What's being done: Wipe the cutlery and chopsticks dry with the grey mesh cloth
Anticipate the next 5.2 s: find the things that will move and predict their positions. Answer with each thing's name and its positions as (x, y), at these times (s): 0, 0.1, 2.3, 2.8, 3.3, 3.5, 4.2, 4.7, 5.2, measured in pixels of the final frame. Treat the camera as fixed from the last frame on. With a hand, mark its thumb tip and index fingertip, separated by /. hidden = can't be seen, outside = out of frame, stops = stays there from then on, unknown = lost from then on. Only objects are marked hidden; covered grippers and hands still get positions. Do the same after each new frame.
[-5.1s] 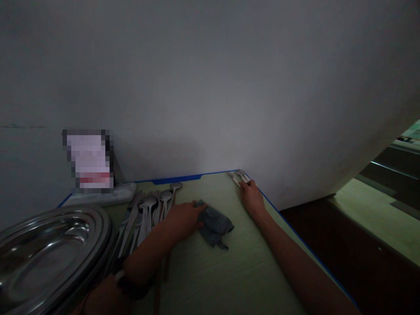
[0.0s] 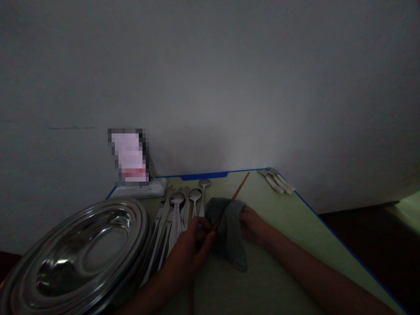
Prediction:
grey mesh cloth: (228, 229) (228, 228) (218, 207) (224, 206) (229, 204) (223, 212) (231, 204) hidden hidden
wooden chopstick: (228, 206) (227, 206) (210, 209) (216, 223) (221, 225) (220, 222) (222, 225) (223, 224) (226, 226)
left hand: (213, 233)/(210, 232) (213, 234)/(211, 232) (210, 240)/(211, 237) (213, 255)/(225, 255) (215, 256)/(228, 253) (214, 257)/(225, 256) (215, 256)/(227, 255) (216, 260)/(226, 259) (214, 258)/(227, 256)
right hand: (226, 217)/(222, 213) (227, 216)/(224, 212) (212, 197)/(214, 201) unknown

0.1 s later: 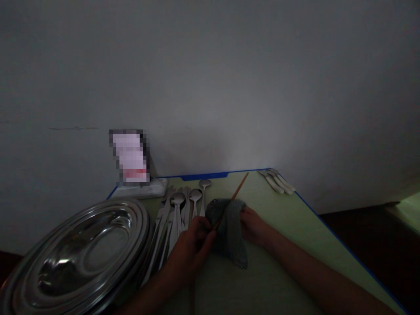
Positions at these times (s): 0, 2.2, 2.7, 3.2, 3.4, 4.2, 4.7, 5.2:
grey mesh cloth: (228, 228) (218, 208) (224, 206) (230, 204) (223, 213) (232, 204) hidden hidden
wooden chopstick: (228, 207) (211, 209) (217, 223) (221, 225) (220, 222) (223, 225) (223, 224) (227, 227)
left hand: (214, 234)/(211, 232) (210, 240)/(212, 237) (213, 255)/(226, 255) (215, 256)/(228, 253) (214, 257)/(225, 256) (215, 256)/(227, 256) (216, 260)/(226, 259) (214, 258)/(227, 256)
right hand: (228, 216)/(225, 212) (212, 198)/(214, 202) unknown

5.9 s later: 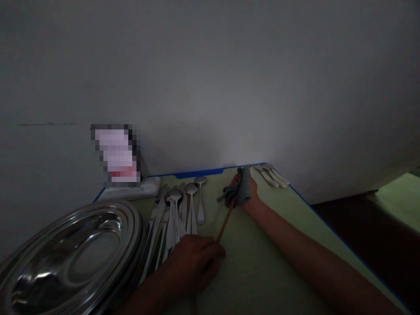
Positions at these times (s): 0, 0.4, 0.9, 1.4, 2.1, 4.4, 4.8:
grey mesh cloth: (238, 189) (239, 188) (240, 187) (241, 187) hidden (218, 206) (241, 186)
wooden chopstick: (224, 223) (230, 223) (231, 223) (232, 225) (226, 224) (218, 214) (227, 224)
left hand: (212, 260)/(223, 259) (223, 275)/(239, 250) (222, 283)/(240, 262) (228, 276)/(242, 262) (225, 254)/(220, 259) (213, 242)/(212, 252) (216, 253)/(212, 263)
right hand: (247, 165)/(241, 177) (245, 170)/(241, 179) (242, 165)/(242, 176) (239, 167)/(241, 178) unknown

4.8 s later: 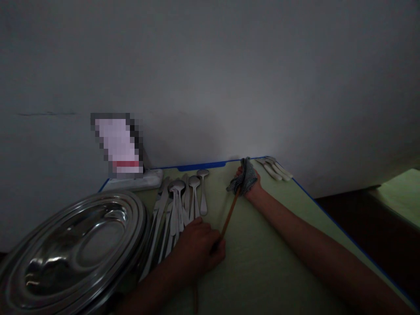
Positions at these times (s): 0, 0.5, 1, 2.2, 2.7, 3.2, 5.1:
grey mesh cloth: (243, 179) (222, 199) (243, 179) hidden (226, 196) (246, 178) hidden
wooden chopstick: (230, 214) (223, 207) (231, 213) (225, 216) (224, 209) (232, 213) (232, 214)
left hand: (219, 241)/(215, 251) (218, 238)/(216, 247) (220, 242)/(217, 251) (219, 244)/(216, 252) (221, 241)/(217, 247) (221, 244)/(216, 250) (234, 267)/(239, 251)
right hand: (248, 160)/(246, 169) (226, 175)/(222, 182) (251, 156)/(248, 170) unknown

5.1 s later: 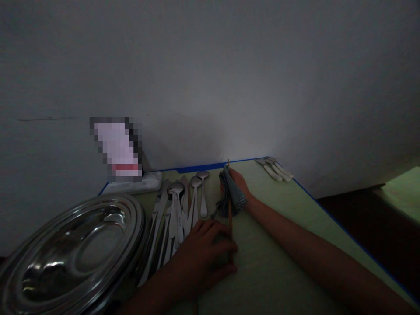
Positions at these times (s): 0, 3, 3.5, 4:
wooden chopstick: (230, 216) (231, 227) stops
left hand: (233, 270)/(238, 254) (236, 294)/(238, 264) (238, 301)/(238, 270) (238, 297)/(238, 262)

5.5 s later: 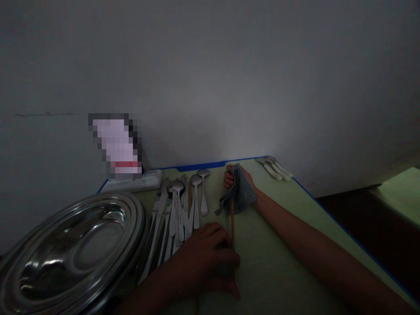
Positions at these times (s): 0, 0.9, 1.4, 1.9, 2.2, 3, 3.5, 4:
grey mesh cloth: (238, 191) (224, 179) (228, 180) (232, 176) (231, 176) (230, 177) (224, 186) (226, 187)
wooden chopstick: (232, 227) (229, 202) (246, 199) (220, 192) (221, 200) (222, 210) (222, 226) (228, 230)
left hand: (243, 300)/(239, 269) (228, 253)/(236, 237) (216, 231)/(225, 231) (216, 233)/(226, 215) (220, 239)/(230, 227) (217, 241)/(230, 234) (225, 246)/(232, 248) (238, 310)/(237, 254)
right hand: (232, 167)/(232, 170) (229, 166)/(221, 169) (228, 163)/(218, 167) (241, 156)/(226, 161) (237, 157)/(226, 159) (234, 161)/(228, 165) (223, 169)/(219, 168) (224, 170)/(221, 170)

